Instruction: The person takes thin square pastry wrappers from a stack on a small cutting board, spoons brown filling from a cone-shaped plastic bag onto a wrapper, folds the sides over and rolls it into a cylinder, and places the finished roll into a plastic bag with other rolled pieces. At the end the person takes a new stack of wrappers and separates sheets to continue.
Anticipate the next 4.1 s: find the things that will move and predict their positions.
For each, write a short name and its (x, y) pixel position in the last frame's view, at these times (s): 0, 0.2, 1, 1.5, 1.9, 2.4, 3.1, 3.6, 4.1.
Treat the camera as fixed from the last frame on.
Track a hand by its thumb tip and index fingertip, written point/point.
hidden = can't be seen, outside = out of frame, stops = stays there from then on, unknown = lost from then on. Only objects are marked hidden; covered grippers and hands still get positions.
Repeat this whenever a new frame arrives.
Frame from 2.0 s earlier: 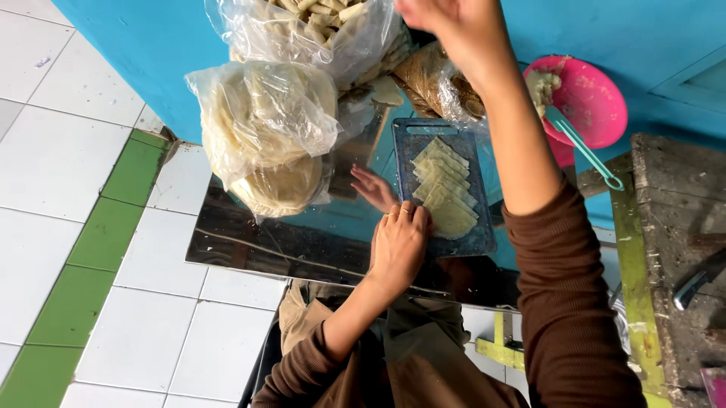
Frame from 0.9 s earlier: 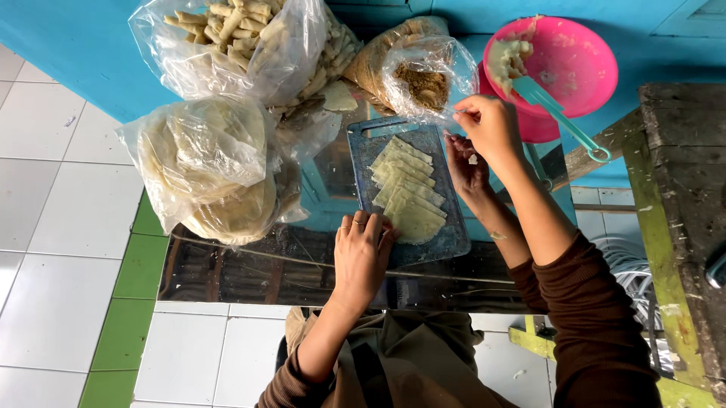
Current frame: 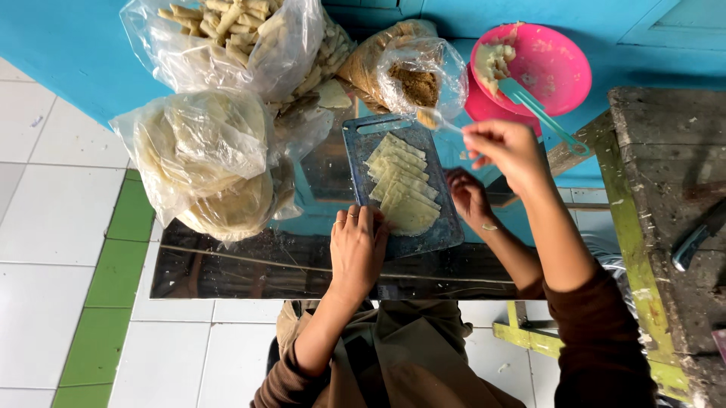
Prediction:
small clear plastic spoon: (440, 121) (432, 191) (425, 222) (450, 113) (444, 118) stops
left hand: (389, 224)/(377, 218) (395, 226)/(382, 223) (381, 225)/(376, 223) (393, 232)/(384, 230) (396, 236)/(386, 230) (397, 243)/(389, 232) (399, 250)/(397, 234) (395, 229)/(390, 225) (393, 237)/(393, 228)
right hand: (470, 140)/(465, 131) (467, 202)/(461, 195) (459, 230)/(456, 220) (472, 126)/(476, 119) (443, 175)/(452, 168) (424, 227)/(433, 218) (418, 230)/(417, 224) (410, 231)/(409, 220) (416, 227)/(414, 220)

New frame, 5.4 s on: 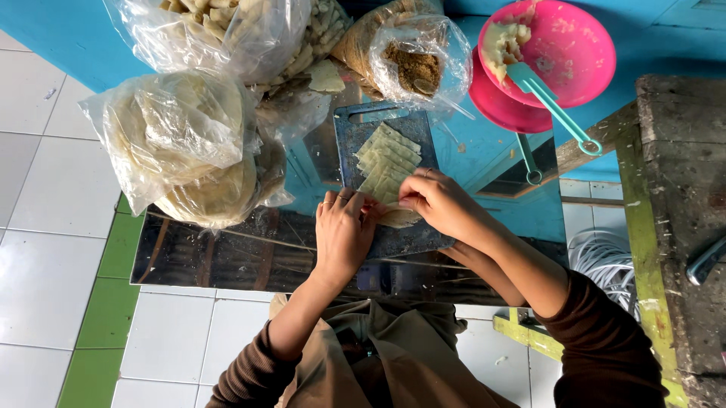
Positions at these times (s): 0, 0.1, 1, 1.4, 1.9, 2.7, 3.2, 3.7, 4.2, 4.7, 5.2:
small clear plastic spoon: (442, 99) (442, 99) (442, 99) (442, 99) (442, 99) (434, 94) (429, 91) (423, 82) (421, 78) (426, 69) (441, 62)
thin pale pastry wrapper: (394, 214) (393, 213) (394, 218) (387, 209) (400, 188) (380, 72) hidden hidden hidden hidden hidden
right hand: (403, 202)/(406, 195) (405, 201)/(406, 194) (408, 217)/(405, 208) (412, 209)/(399, 202) (407, 195)/(395, 179) (369, 69)/(370, 59) (428, 109)/(430, 88) (426, 79)/(424, 70) (424, 77)/(422, 73) (440, 71)/(435, 67) (460, 65)/(455, 59)

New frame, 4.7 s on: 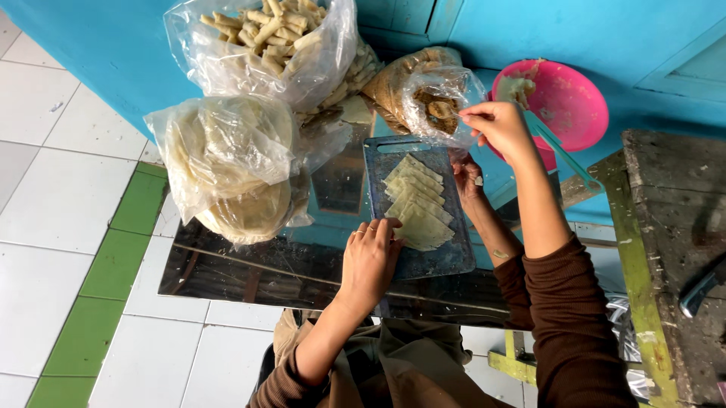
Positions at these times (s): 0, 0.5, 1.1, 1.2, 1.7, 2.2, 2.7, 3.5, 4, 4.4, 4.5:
small clear plastic spoon: (449, 112) (462, 107) (459, 108) (459, 110) (461, 173) (438, 229) (437, 235) (454, 128) (450, 135) stops
right hand: (461, 115)/(456, 111) (479, 111)/(474, 105) (476, 113)/(470, 107) (476, 114)/(470, 108) (487, 184)/(478, 177) (463, 236)/(456, 226) (467, 246)/(459, 237) (466, 128)/(463, 124) (434, 220)/(441, 210) (433, 229)/(436, 220) (431, 228)/(434, 219)

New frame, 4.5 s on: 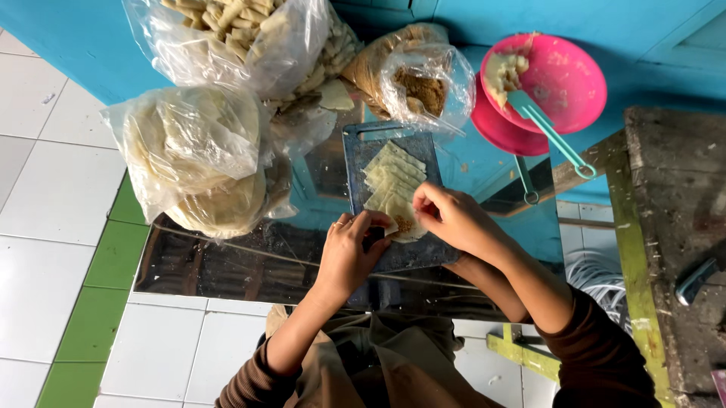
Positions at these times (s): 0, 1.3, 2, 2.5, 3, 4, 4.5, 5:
thin pale pastry wrapper: (403, 222) (392, 217) (394, 223) (396, 222) (394, 228) (399, 228) (402, 190) hidden
left hand: (387, 244)/(385, 223) (382, 226)/(381, 212) (382, 220)/(380, 217) (383, 216)/(380, 211) (385, 227)/(378, 220) (388, 226)/(373, 215) (386, 218)/(372, 208) (396, 223)/(382, 216)
right hand: (416, 217)/(420, 207) (399, 225)/(405, 217) (402, 219)/(405, 212) (405, 215)/(405, 209) (406, 226)/(412, 220) (410, 229)/(406, 219) (416, 200)/(414, 187) unknown

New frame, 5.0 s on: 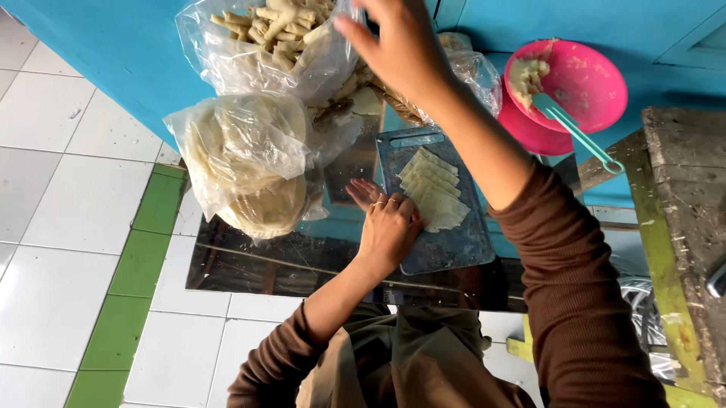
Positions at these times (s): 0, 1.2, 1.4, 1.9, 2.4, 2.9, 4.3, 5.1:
small clear plastic spoon: hidden (464, 117) (461, 120) (472, 108) (447, 174) (457, 212) (468, 159) (481, 114)
left hand: (425, 224)/(411, 217) (426, 223)/(409, 217) (427, 223)/(410, 214) (421, 222)/(408, 207) (425, 230)/(408, 209) (430, 233)/(409, 215) (429, 234)/(418, 201) (425, 236)/(422, 216)

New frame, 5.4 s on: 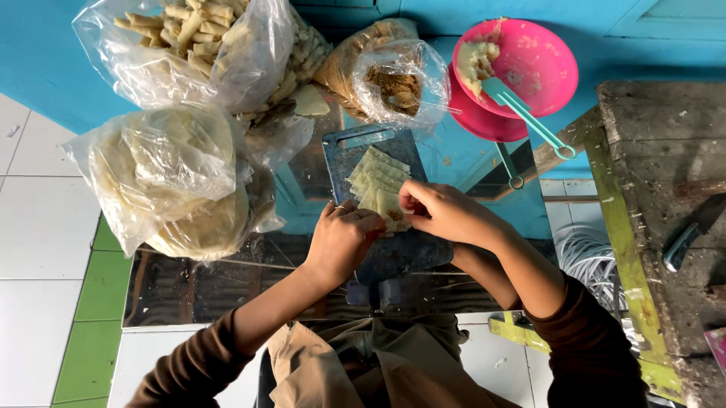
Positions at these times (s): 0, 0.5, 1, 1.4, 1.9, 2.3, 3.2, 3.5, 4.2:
left hand: (378, 234)/(378, 229) (381, 230)/(378, 226) (384, 235)/(383, 227) (382, 233)/(378, 225) (377, 225)/(370, 219) (377, 227)/(377, 218) (378, 221)/(370, 214) (375, 216)/(371, 209) (378, 217)/(360, 205)
right hand: (405, 222)/(409, 205) (406, 243)/(401, 226) (399, 231)/(407, 220) (403, 233)/(403, 221) (398, 222)/(402, 216) (394, 219)/(398, 211) (394, 215)/(398, 208) (395, 212)/(396, 205) (397, 218)/(397, 211)

